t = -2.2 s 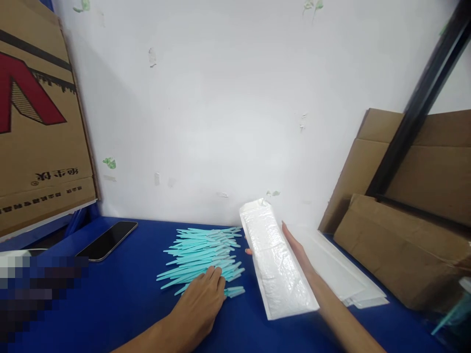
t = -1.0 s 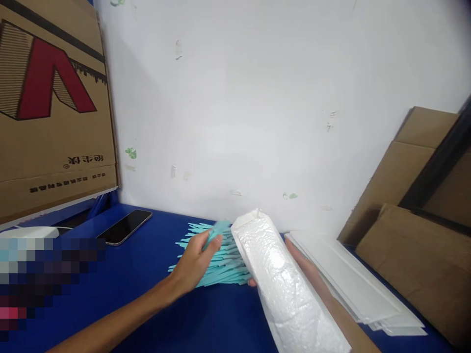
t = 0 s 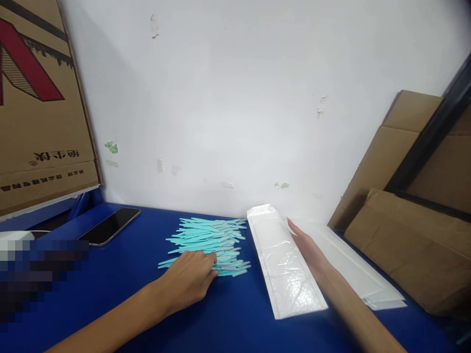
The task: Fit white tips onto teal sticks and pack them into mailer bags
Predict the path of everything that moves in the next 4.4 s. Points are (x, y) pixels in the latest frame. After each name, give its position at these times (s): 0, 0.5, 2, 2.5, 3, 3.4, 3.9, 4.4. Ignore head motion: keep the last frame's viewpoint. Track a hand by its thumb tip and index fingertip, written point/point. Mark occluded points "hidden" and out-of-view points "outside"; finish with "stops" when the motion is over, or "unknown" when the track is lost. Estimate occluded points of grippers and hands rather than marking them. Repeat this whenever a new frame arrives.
white bubble mailer bag: (283, 263) (287, 266) hidden hidden (287, 271) stops
bunch of teal sticks: (219, 268) (218, 269) (219, 237) (217, 237) (217, 258) (216, 259) (221, 259) (227, 284)
left hand: (214, 271)/(213, 269) (213, 277)/(214, 269) (214, 247)/(217, 247) (218, 242)/(207, 261) (212, 265)/(209, 262) (205, 266)/(204, 267) (209, 269)/(216, 267) (206, 290)/(228, 269)
right hand: (282, 221)/(261, 230) (278, 230)/(266, 237) unknown

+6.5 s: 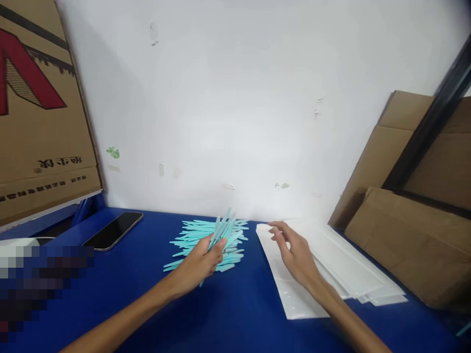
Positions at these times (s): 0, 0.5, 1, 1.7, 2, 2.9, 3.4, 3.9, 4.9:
bunch of teal sticks: (218, 240) (214, 249) (219, 258) (221, 260) (220, 266) (220, 267) (222, 261) (228, 262) (226, 267)
left hand: (230, 237)/(221, 252) (236, 253)/(232, 257) (242, 264)/(230, 266) (242, 264)/(233, 271) (240, 273)/(228, 278) (242, 270)/(229, 280) (243, 269)/(240, 271) (242, 275)/(238, 273) (246, 275)/(247, 272)
right hand: (275, 230)/(268, 226) (221, 233)/(217, 211) (203, 251)/(202, 245) (210, 266)/(212, 241) (211, 271)/(204, 261) (214, 271)/(203, 260) (203, 273)/(210, 240) (220, 253)/(216, 246) (218, 263)/(211, 244)

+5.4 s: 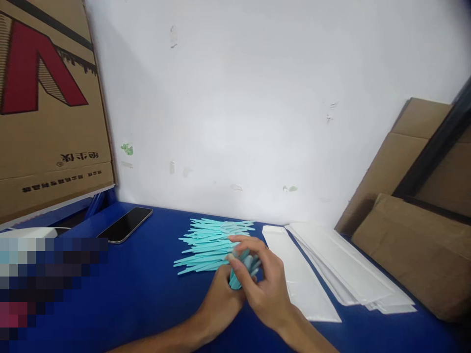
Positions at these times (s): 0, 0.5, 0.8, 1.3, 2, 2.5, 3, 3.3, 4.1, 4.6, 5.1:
white bubble mailer bag: (299, 275) (299, 275) (295, 275) (293, 243) (255, 243) (251, 250) (249, 251) (247, 255) (248, 252) (250, 246) (292, 224)
bunch of teal sticks: (241, 268) (245, 271) (246, 269) (215, 228) (202, 228) (204, 233) (209, 243) (206, 250) (205, 244) hidden hidden
left hand: (262, 281)/(260, 269) (256, 277)/(247, 289) (256, 279)/(248, 288) (223, 233)/(213, 244) (178, 233)/(191, 225) (181, 232)/(191, 231) (183, 241)/(215, 230) (184, 245)/(220, 237) (203, 242)/(216, 235) (208, 245)/(225, 225) (218, 252)/(226, 227)
right hand: (235, 258)/(233, 252) (271, 224)/(266, 217) (269, 247)/(287, 237) (276, 236)/(286, 215) (256, 260)/(251, 231) (251, 267)/(245, 238) (248, 267)/(240, 241) (246, 271)/(235, 247) (246, 266)/(235, 242) (250, 255)/(243, 232) (286, 223)/(298, 205)

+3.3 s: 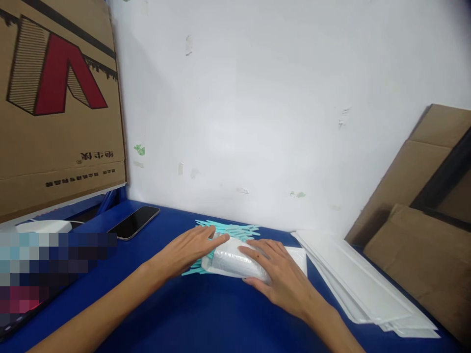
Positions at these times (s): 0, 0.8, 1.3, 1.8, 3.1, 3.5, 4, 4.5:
white bubble mailer bag: (252, 260) (254, 257) (257, 250) (302, 230) (239, 293) (232, 296) (227, 301) (230, 303)
left hand: (189, 245)/(225, 239) (208, 244)/(221, 237) (213, 247)/(231, 228) (224, 254)/(232, 230) (239, 258)/(243, 249) (233, 252)/(232, 238) (232, 253)/(236, 242) (236, 259)/(240, 248)
right hand: (250, 276)/(240, 250) (250, 271)/(240, 246) (255, 260)/(249, 236) (293, 229)/(306, 211) (271, 237)/(263, 238) (260, 246)/(250, 237) (257, 248)/(249, 240) (277, 253)/(257, 247)

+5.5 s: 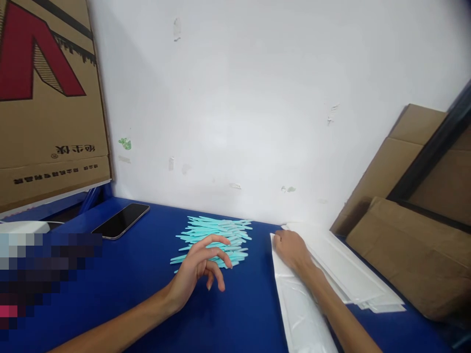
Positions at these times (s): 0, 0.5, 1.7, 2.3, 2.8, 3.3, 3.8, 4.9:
white bubble mailer bag: (300, 299) (293, 287) (300, 282) stops
bunch of teal sticks: hidden hidden (220, 263) (222, 268) (233, 268) (230, 275) (228, 260) (224, 258)
left hand: (222, 247)/(229, 245) (223, 252)/(229, 256) (207, 268)/(210, 263) (202, 269)/(203, 270) (213, 281)/(222, 269) (213, 273)/(228, 265) (226, 270)/(226, 270) (239, 250)/(238, 280)
right hand: (270, 235)/(272, 236) (266, 235)/(263, 230) (293, 228)/(290, 223) (263, 232)/(256, 230) (256, 236)/(237, 235) (245, 247)/(226, 245) (262, 240)/(247, 227) (236, 244)/(233, 254)

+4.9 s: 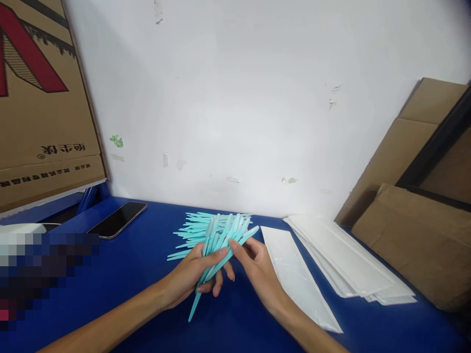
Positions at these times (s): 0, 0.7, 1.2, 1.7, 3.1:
left hand: (234, 246)/(233, 277) (236, 255)/(229, 285) (228, 250)/(232, 283) (230, 249)/(234, 281) (239, 267)/(225, 275)
right hand: (231, 239)/(228, 250) (224, 247)/(221, 249) (225, 244)/(226, 251) (226, 245)/(227, 251) (221, 272)/(225, 227)

